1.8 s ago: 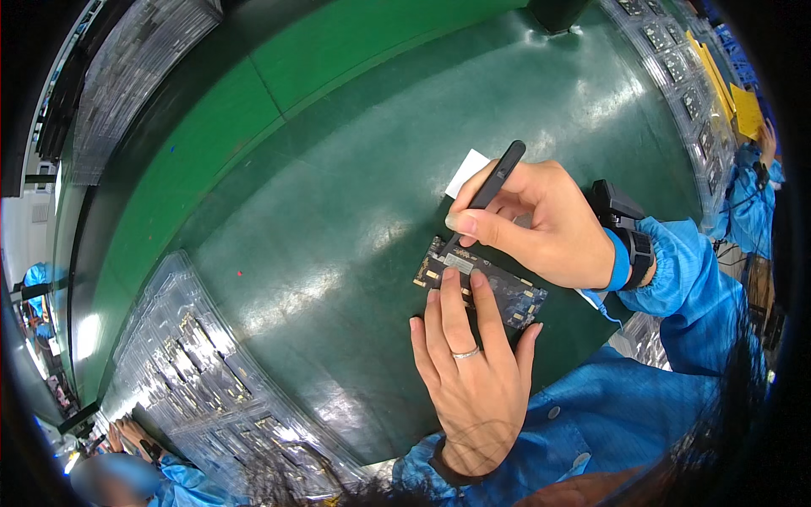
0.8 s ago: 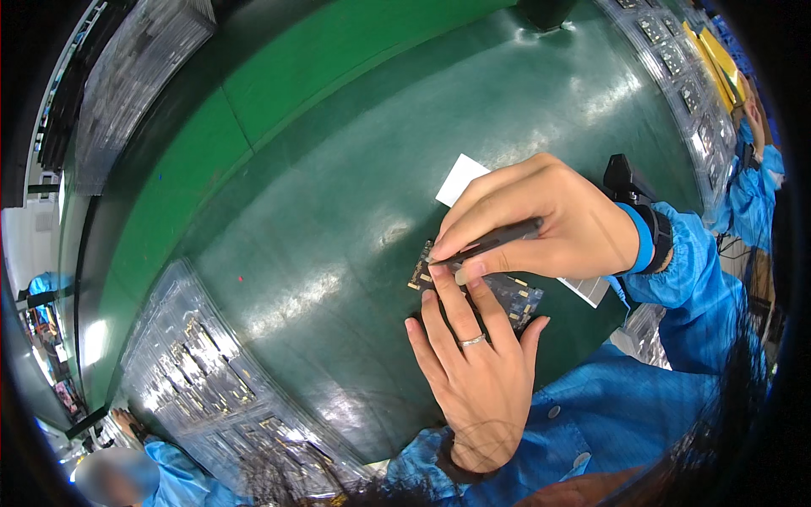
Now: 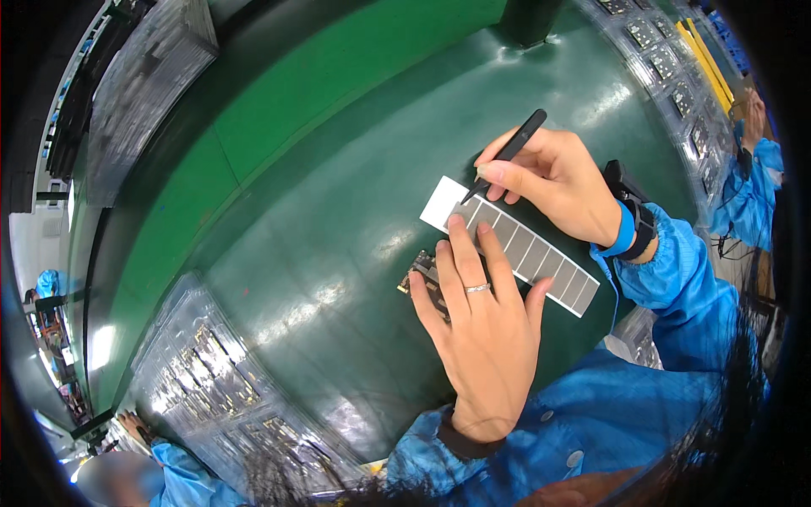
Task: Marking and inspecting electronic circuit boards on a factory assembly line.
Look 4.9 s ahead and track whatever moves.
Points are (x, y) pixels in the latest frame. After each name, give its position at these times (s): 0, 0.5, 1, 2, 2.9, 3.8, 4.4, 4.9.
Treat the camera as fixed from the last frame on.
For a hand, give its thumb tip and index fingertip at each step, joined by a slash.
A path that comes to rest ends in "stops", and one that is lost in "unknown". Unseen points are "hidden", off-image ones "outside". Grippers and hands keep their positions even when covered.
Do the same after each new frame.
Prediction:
black tweezers: (506, 155) (500, 152) (463, 219) (464, 222) (500, 159) (510, 166) (501, 246) (504, 248)
black circuit board: (450, 292) (450, 292) (466, 297) (468, 296) (451, 290) (451, 290) (467, 288) (468, 287)
left hand: (543, 279)/(480, 233) (538, 300)/(475, 251) (514, 340)/(447, 301) (514, 340)/(449, 297) (539, 289)/(483, 240) (543, 315)/(485, 265) (531, 353)/(480, 311) (533, 353)/(482, 312)
right hand: (489, 173)/(479, 169) (482, 167)/(471, 165) (435, 249)/(433, 239) (440, 253)/(438, 241) (480, 178)/(471, 175) (488, 186)/(477, 186) (479, 271)/(475, 261) (482, 270)/(478, 263)

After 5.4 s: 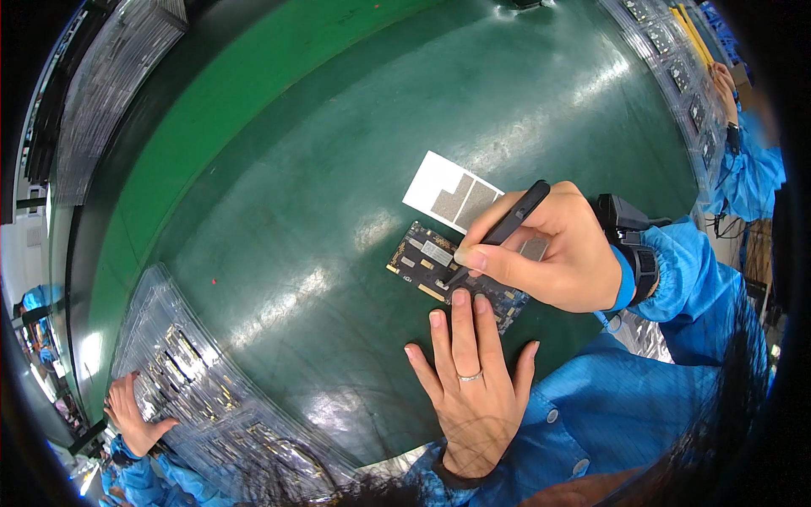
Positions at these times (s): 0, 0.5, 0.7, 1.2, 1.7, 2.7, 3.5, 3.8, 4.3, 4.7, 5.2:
black tweezers: (501, 232) (499, 231) (497, 230) (542, 177) (521, 198) (493, 226) (500, 226) (491, 219) stops
left hand: (532, 344)/(479, 303) (533, 342)/(477, 301) (531, 337)/(461, 294) (526, 337)/(443, 300) (507, 330)/(412, 289) (505, 323)/(427, 279) (510, 321)/(429, 281) (508, 323)/(426, 283) (510, 323)/(425, 283) (516, 325)/(430, 281) (513, 327)/(420, 286)
right hand: (475, 260)/(471, 246) (474, 260)/(471, 244) (474, 261)/(468, 245) (523, 221)/(495, 196) (502, 230)/(487, 207) (477, 263)/(467, 244) (482, 259)/(470, 243) (471, 252)/(461, 240) stops

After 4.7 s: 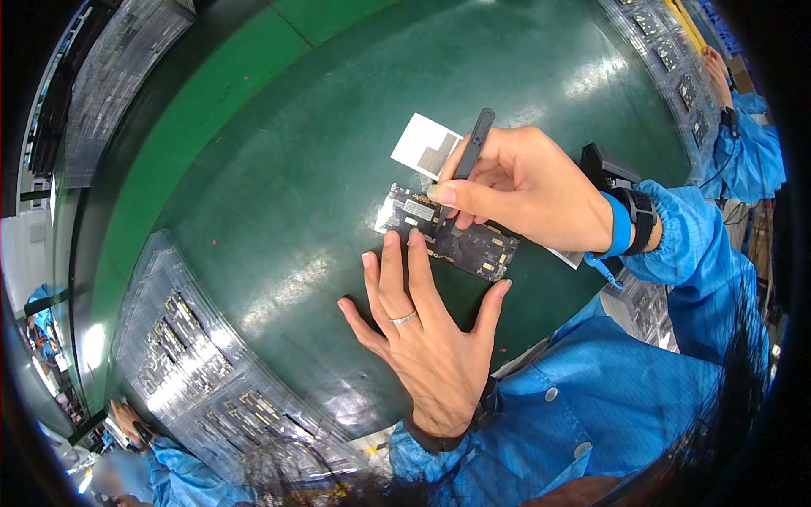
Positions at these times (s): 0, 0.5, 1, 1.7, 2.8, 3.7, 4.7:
black tweezers: (465, 165) (463, 167) (457, 172) (458, 174) (457, 171) (500, 114) (486, 161)
black circuit board: (447, 232) (450, 233) (432, 238) (433, 241) (444, 235) (165, 72) (69, 93)
left hand: (500, 287)/(412, 237) (498, 290)/(402, 242) (494, 294)/(383, 244) (493, 296)/(384, 245) (494, 294)/(405, 244) (289, 161)/(276, 127) (89, 159)/(87, 152)
right hand: (443, 199)/(440, 193) (440, 198)/(437, 195) (433, 203)/(431, 197) (435, 208)/(431, 199) (434, 204)/(432, 197) (488, 127)/(475, 118) (476, 172)/(469, 165)

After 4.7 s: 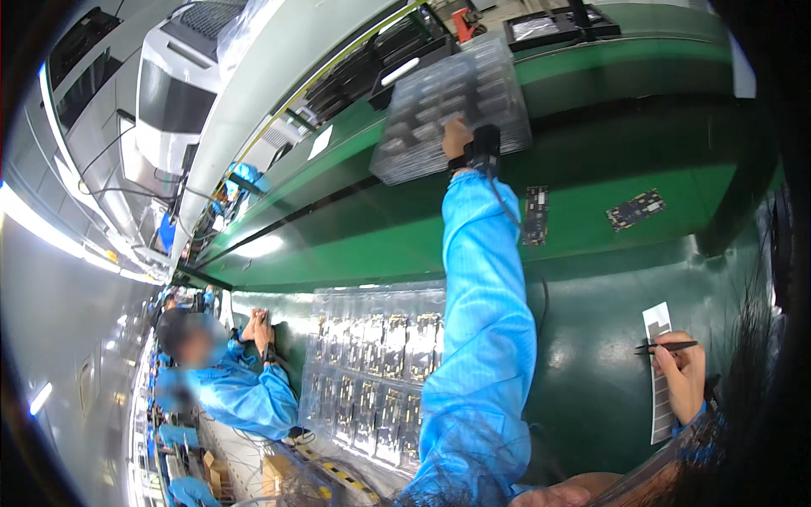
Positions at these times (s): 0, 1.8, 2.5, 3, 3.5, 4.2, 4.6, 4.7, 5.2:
black tweezers: (667, 346) (686, 343) (674, 333) (684, 331) (683, 331) (695, 299) stops
black circuit board: (635, 209) (635, 209) (615, 209) (627, 253) (616, 359) (629, 349) stops
clear plastic tray: (446, 108) (350, 203) (331, 219) stops
left hand: (397, 160)/(392, 150) (381, 224)/(377, 224) (600, 223)/(578, 193) (606, 246)/(586, 221) (614, 368)/(617, 338) (668, 389)/(665, 339) (670, 385)/(664, 340) (669, 385)/(663, 340) (647, 391)/(646, 340)
right hand: (657, 350)/(657, 343) (669, 335)/(666, 326) (665, 340)/(663, 332) (673, 335)/(669, 325) (677, 334)/(672, 323) (684, 303)/(682, 299) (683, 303)/(680, 303) stops

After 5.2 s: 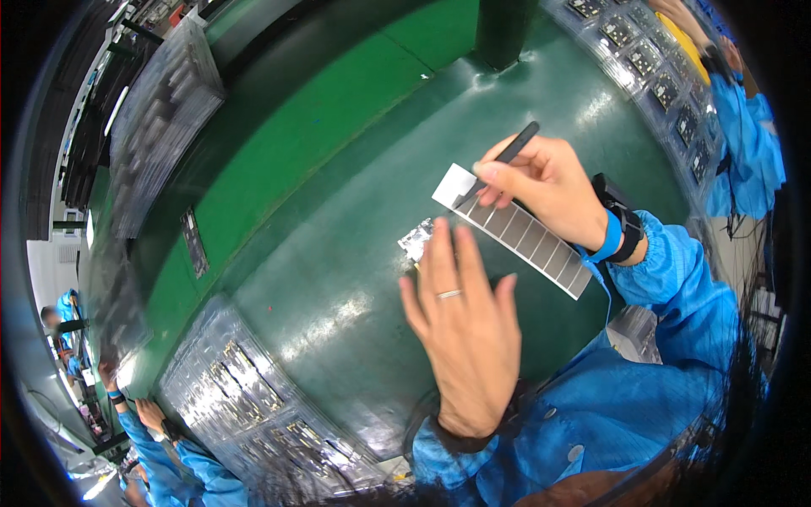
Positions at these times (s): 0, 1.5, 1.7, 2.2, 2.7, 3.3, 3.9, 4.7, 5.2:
black tweezers: (499, 162) (482, 180) (477, 181) (471, 192) (498, 152) (496, 161) (501, 151) (472, 206) (476, 206)
black circuit board: (437, 257) (469, 258) (468, 256) (467, 253) (441, 267) (441, 267) (441, 267) (466, 270) (469, 268)
left hand: (502, 282)/(457, 235) (512, 283)/(451, 246) (510, 281)/(450, 245) (508, 269)/(457, 235) (527, 253)/(481, 218) (523, 260)/(480, 222) (522, 254)/(481, 217) (502, 308)/(433, 271) (510, 308)/(437, 272)
right hand: (480, 172)/(471, 174) (455, 199)/(459, 202) (454, 201)/(457, 202) (464, 202)/(458, 197) (482, 167)/(477, 167) (481, 171)/(475, 173) (488, 155)/(481, 159) (449, 223)/(448, 221) (453, 224)/(452, 219)

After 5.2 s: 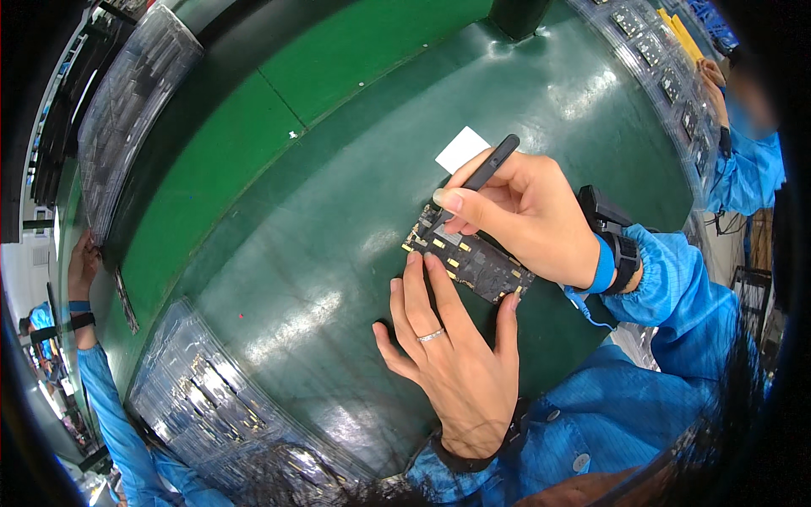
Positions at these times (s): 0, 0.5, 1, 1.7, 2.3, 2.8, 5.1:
black tweezers: (476, 180) (480, 181) (484, 178) (498, 141) (502, 130) (523, 116) hidden
black circuit board: (469, 255) (472, 256) (481, 249) (449, 255) stops
left hand: (512, 300)/(428, 260) (514, 302)/(431, 259) (515, 283)/(449, 243) (526, 244)/(481, 201) (557, 237)/(522, 186) (544, 217)/(501, 173) (609, 297)/(619, 277)
right hand: (450, 201)/(446, 196) (451, 202)/(450, 197) (464, 200)/(460, 196) (484, 151)/(478, 150) (531, 137)/(524, 142) (515, 112)/(510, 114) unknown

